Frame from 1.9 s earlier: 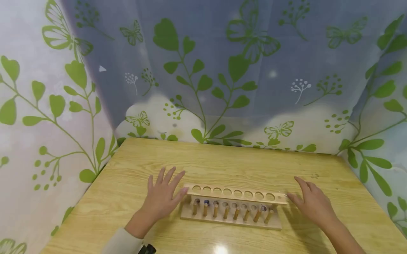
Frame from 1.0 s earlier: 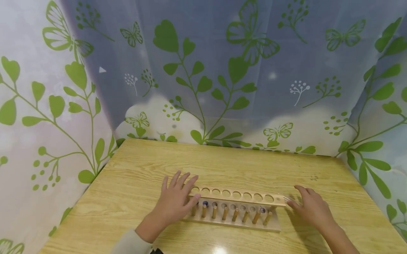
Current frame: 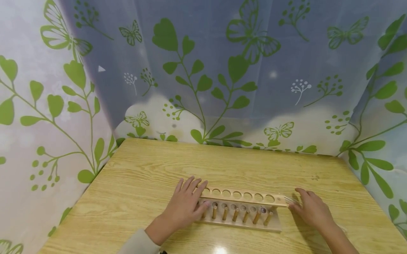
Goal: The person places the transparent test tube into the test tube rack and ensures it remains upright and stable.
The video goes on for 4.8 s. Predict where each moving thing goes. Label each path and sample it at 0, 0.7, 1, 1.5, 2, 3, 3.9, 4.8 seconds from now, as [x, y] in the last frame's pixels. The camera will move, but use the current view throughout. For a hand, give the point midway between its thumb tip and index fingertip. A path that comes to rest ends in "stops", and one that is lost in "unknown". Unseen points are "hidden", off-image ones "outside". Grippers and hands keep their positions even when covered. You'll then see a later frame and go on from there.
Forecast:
transparent test tube: [291, 200] [291, 200] [293, 201] [293, 200] [293, 201] [292, 192] [285, 180] [293, 173]
right hand: [288, 194] [287, 197] [288, 197] [288, 199] [288, 199] [284, 188] [278, 177] [284, 169]

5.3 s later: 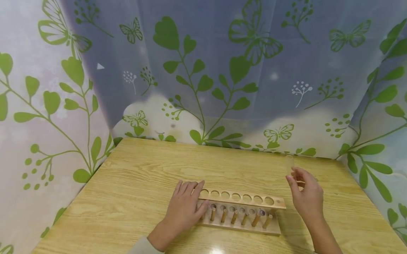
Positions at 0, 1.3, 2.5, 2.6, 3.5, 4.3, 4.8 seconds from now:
transparent test tube: [292, 171] [296, 173] [297, 175] [297, 175] [295, 177] [292, 179] [289, 180]
right hand: [285, 170] [290, 169] [296, 169] [295, 169] [295, 169] [293, 170] [288, 171]

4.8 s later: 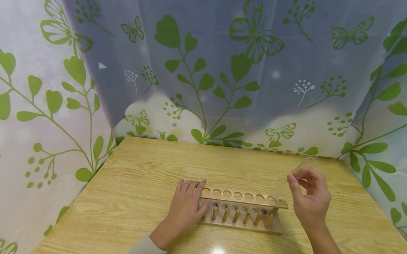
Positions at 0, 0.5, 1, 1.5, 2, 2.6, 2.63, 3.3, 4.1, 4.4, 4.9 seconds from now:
transparent test tube: [291, 179] [287, 179] [286, 181] [285, 182] [284, 183] [281, 185] [281, 186] [280, 186] [279, 186] stops
right hand: [290, 170] [288, 171] [285, 172] [286, 173] [283, 173] [279, 175] stops

